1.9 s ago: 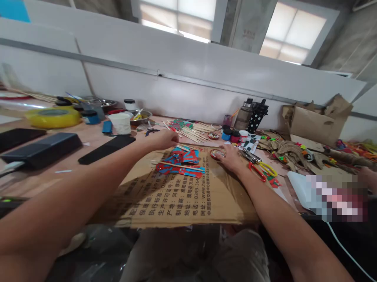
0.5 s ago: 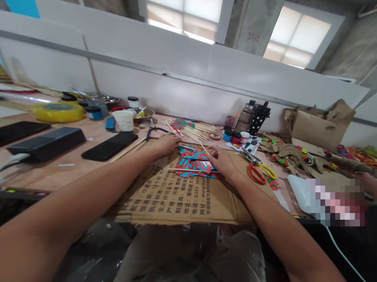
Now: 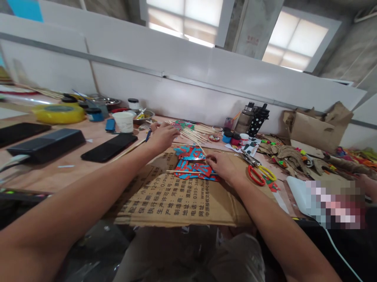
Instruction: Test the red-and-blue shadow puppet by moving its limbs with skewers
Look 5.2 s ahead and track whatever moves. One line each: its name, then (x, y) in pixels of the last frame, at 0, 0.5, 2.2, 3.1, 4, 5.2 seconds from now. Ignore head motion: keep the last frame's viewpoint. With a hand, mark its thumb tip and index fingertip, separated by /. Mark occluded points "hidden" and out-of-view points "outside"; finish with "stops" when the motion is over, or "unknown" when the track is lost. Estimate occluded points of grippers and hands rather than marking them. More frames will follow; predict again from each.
red-and-blue shadow puppet with skewers: (194, 163) (194, 164) (199, 164) (199, 164) (181, 139) (188, 68)
left hand: (176, 135)/(179, 138) (182, 132)/(186, 133) (188, 151)/(184, 155) (194, 157)/(193, 150) unknown
right hand: (207, 161)/(203, 160) (198, 152)/(203, 139) (207, 139)/(209, 138) (211, 133)/(215, 132) (206, 137)/(211, 136) (202, 127)/(207, 126)

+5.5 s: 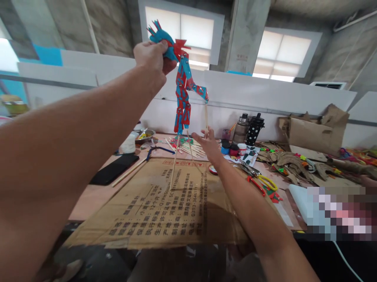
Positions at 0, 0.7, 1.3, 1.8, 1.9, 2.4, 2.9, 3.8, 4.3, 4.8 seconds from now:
red-and-blue shadow puppet with skewers: (182, 86) (175, 79) (172, 86) (172, 88) (173, 90) (171, 92) (173, 90) (178, 95) (186, 91) (189, 80)
left hand: (166, 42)/(162, 46) (169, 34)/(162, 32) (175, 44)/(163, 41) (173, 51)/(162, 49) (173, 53)/(161, 52) (172, 52)/(162, 51) (173, 50)/(159, 49) (170, 49)/(162, 48) unknown
right hand: (193, 134)/(203, 127) (177, 138)/(183, 132) (203, 103)/(200, 110) (199, 111)/(200, 112) (202, 109)/(203, 109) (208, 106)/(211, 105) (199, 108)/(199, 116) (202, 118)/(207, 119) (186, 116)/(188, 112) (161, 148)/(160, 151)

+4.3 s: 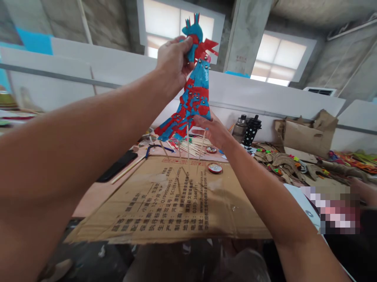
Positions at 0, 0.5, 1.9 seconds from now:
red-and-blue shadow puppet with skewers: (193, 92) (197, 82) (176, 113)
right hand: (193, 116)/(193, 112) (167, 147)/(165, 149) (201, 137)/(200, 134)

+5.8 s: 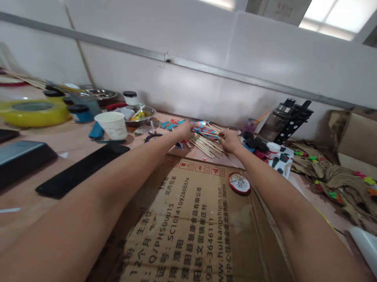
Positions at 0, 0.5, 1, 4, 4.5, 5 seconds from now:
red-and-blue shadow puppet with skewers: (196, 127) (195, 127) (194, 126) (191, 127) (191, 128) (187, 127)
right hand: (222, 140)/(218, 139) (222, 139)/(221, 134) (222, 132)/(220, 132) (221, 133)/(217, 130) (212, 133)/(207, 132) (199, 144)/(197, 143)

